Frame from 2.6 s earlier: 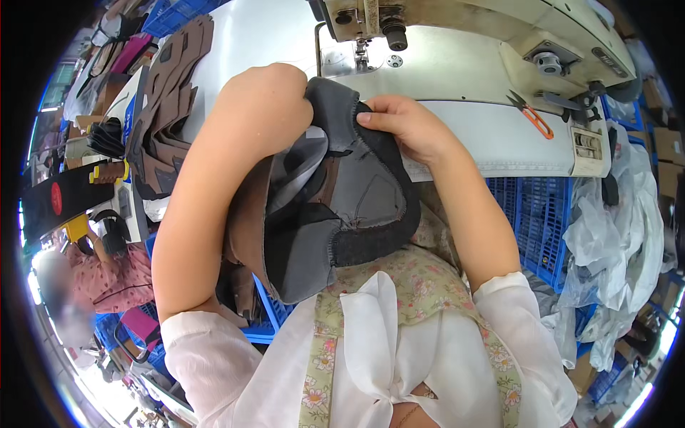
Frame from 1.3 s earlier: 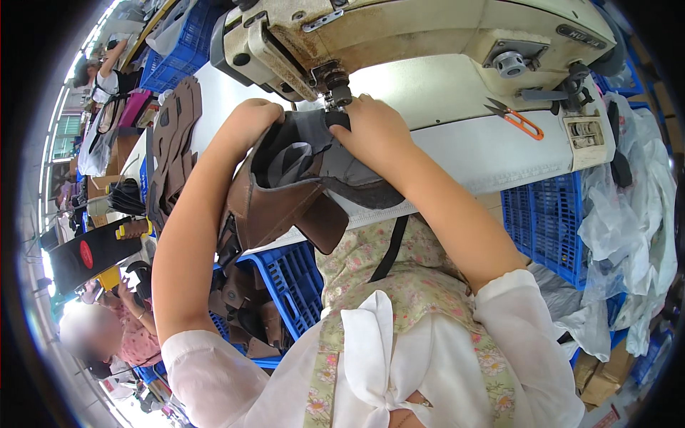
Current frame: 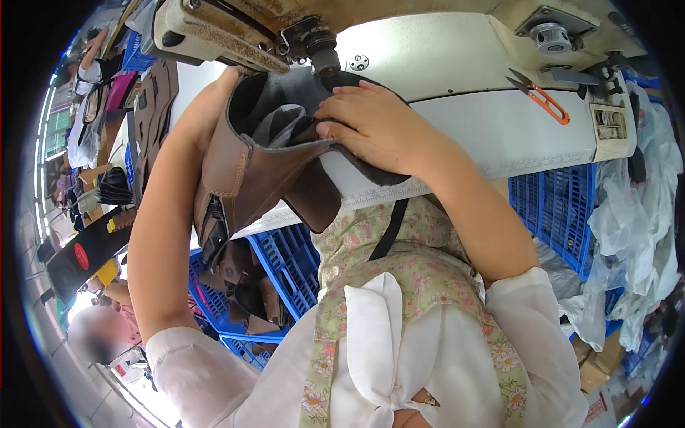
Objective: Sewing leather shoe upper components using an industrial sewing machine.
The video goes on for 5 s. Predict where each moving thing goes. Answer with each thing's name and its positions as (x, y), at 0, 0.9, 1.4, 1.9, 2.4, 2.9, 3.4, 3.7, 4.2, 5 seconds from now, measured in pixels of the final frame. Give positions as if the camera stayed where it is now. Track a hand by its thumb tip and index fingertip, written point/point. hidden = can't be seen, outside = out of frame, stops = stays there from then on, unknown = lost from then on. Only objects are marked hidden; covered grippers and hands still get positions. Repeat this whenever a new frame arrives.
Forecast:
brown leather shoe upper with dark lining: (280, 155) (282, 154) (285, 155) (288, 157) (292, 157) (287, 161) (287, 163) (293, 163) (294, 155) (286, 150)
left hand: (252, 61)/(277, 70) (249, 60)/(277, 72) (254, 62)/(280, 72) (258, 64)/(281, 76) (255, 65)/(279, 76) (248, 70)/(273, 79) (246, 69)/(268, 76) (251, 70)/(271, 76) (260, 246)/(211, 147) (220, 203)/(192, 146)
right hand: (321, 131)/(325, 121) (333, 125)/(329, 110) (333, 125)/(331, 109) (336, 123)/(332, 107) (333, 125)/(332, 108) (332, 127)/(331, 109) (333, 128)/(331, 109) (334, 131)/(333, 111) (331, 130)/(334, 111) (327, 122)/(331, 109)

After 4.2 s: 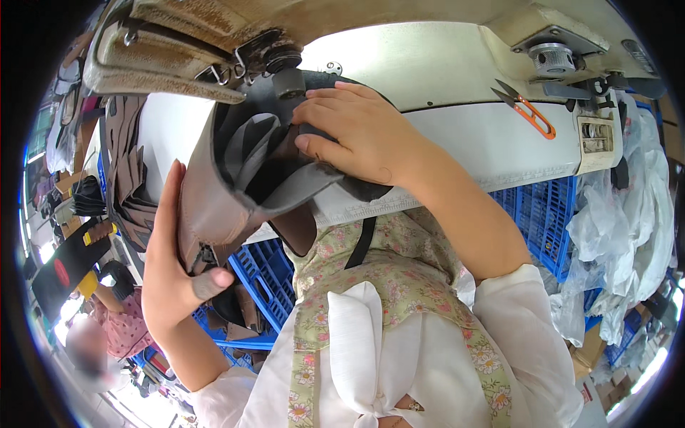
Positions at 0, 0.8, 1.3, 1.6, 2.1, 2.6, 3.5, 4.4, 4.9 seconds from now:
brown leather shoe upper with dark lining: (262, 177) (254, 169) (257, 164) (255, 162) (249, 156) (240, 152) (234, 141) (234, 133) (225, 135)
left hand: (231, 283)/(178, 168) (189, 233)/(160, 162) (197, 235)/(164, 161) (198, 228)/(161, 156) (186, 217)/(156, 138) (183, 209)/(155, 130) unknown
right hand: (302, 147)/(306, 124) (298, 138)/(303, 122) (302, 132)/(305, 116) (305, 127)/(302, 108) (297, 128)/(298, 108) (298, 124)/(295, 104) (295, 118)/(293, 100) (283, 118)/(287, 97) (278, 123)/(282, 92)

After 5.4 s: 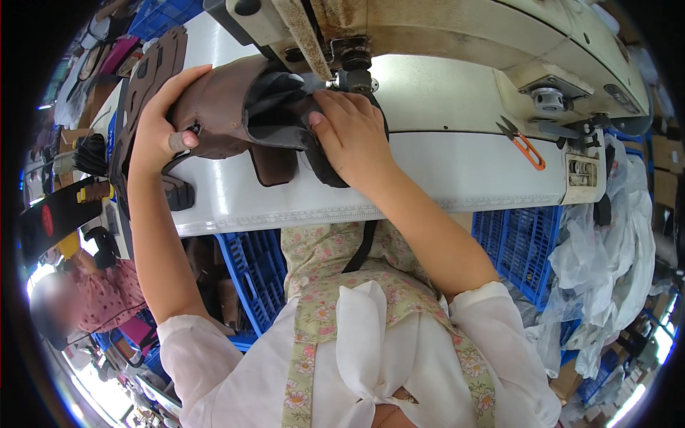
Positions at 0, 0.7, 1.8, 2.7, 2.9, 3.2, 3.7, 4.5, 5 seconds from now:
brown leather shoe upper with dark lining: (268, 116) (268, 116) (270, 114) (303, 128) (309, 124) (311, 122) (257, 137) (216, 122) (241, 133)
orange thread snips: (522, 144) (522, 144) (522, 144) (522, 144) (522, 144) (520, 140) (438, 150) (278, 64) (365, 138)
grey sewing machine handwheel: (632, 125) (632, 125) (632, 125) (626, 111) (641, 118) stops
right hand: (316, 119)/(322, 94) (313, 118)/(321, 96) (351, 142)/(352, 117) (642, 73)/(640, 81) (638, 120)/(634, 115) (527, 156)/(532, 148) (440, 184)/(433, 150) (270, 83)/(336, 14) (347, 138)/(336, 108)

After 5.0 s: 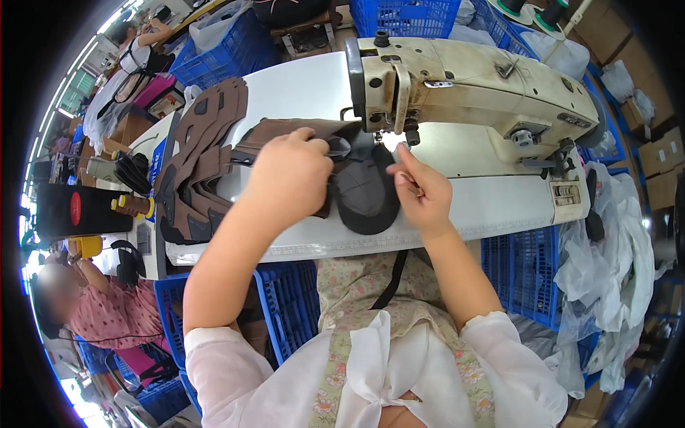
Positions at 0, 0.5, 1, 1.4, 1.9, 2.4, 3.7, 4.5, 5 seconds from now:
brown leather shoe upper with dark lining: (326, 166) (284, 188) (289, 185) (292, 185) (290, 185) (288, 187) (287, 187) (286, 184) (253, 209)
orange thread snips: (409, 180) (360, 197) (353, 165) (350, 175) (354, 167) (349, 172) (347, 159) (345, 148) (377, 172)
left hand: (314, 178)/(312, 174) (247, 186)/(245, 181) (244, 187)/(244, 184) (260, 189)/(260, 185) (251, 188)/(252, 183) (232, 185)/(236, 178) (229, 185)/(233, 178) (227, 185)/(232, 179) (169, 212)/(185, 194)
right hand: (395, 181)/(391, 158) (353, 202)/(359, 195) (354, 177)/(361, 165) (346, 182)/(360, 182) (351, 176)/(359, 173) (354, 182)/(356, 170) (363, 164)/(360, 160) (354, 157)/(355, 150) (381, 182)/(377, 162)

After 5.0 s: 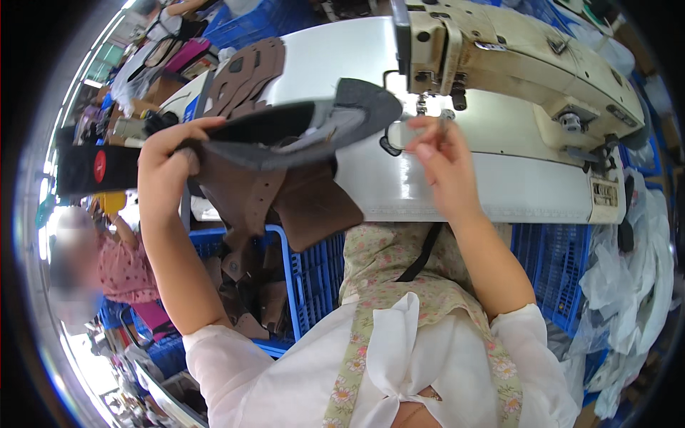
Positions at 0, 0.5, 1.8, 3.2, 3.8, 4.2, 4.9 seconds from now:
brown leather shoe upper with dark lining: (284, 160) (354, 229) (286, 282) (343, 240) (341, 252) (336, 248) (366, 197)
orange thread snips: (420, 133) (502, 151) (370, 101) (411, 127) (399, 129) (388, 123) (473, 178)
left hand: (193, 159)/(211, 142) (259, 180)/(266, 178) (222, 242)/(235, 228) (340, 171)/(350, 177) (328, 198)/(341, 201) (320, 193)/(333, 195) (380, 127)/(379, 132)
right hand: (423, 143)/(420, 123) (460, 144)/(465, 157) (369, 107)/(375, 96) (419, 134)/(413, 122) (409, 133)/(412, 131) (392, 127)/(388, 118) (458, 176)/(465, 170)

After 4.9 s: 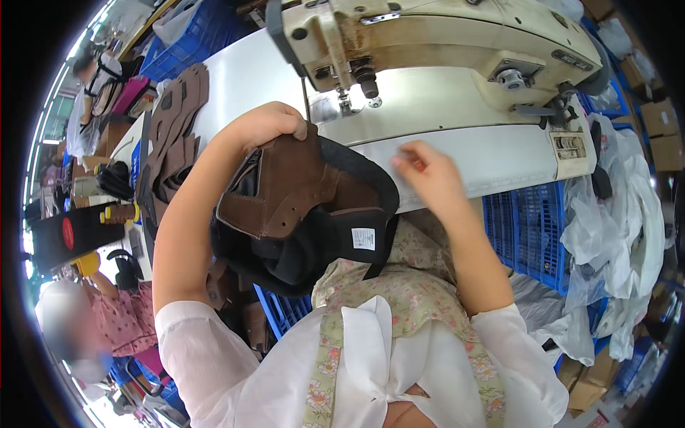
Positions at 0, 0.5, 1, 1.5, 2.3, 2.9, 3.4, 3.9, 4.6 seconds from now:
brown leather shoe upper with dark lining: (303, 209) (302, 199) (290, 182) (285, 166) (277, 151) stops
orange thread snips: (412, 162) (488, 114) stops
left hand: (301, 134)/(302, 139) (310, 129)/(311, 135) (290, 101)/(298, 112) (235, 116)/(212, 89) (232, 111)/(215, 81) (242, 105)/(223, 62) (266, 174)/(261, 125) (289, 187)/(287, 154) (333, 212)/(319, 164)
right hand: (395, 164)/(403, 155) (366, 168)/(379, 133) (322, 163)/(339, 146) (311, 140)/(329, 124) (297, 175)/(286, 140) (271, 200)/(254, 164) (325, 190)/(322, 154) (329, 192)/(330, 156) (341, 185)/(335, 147)

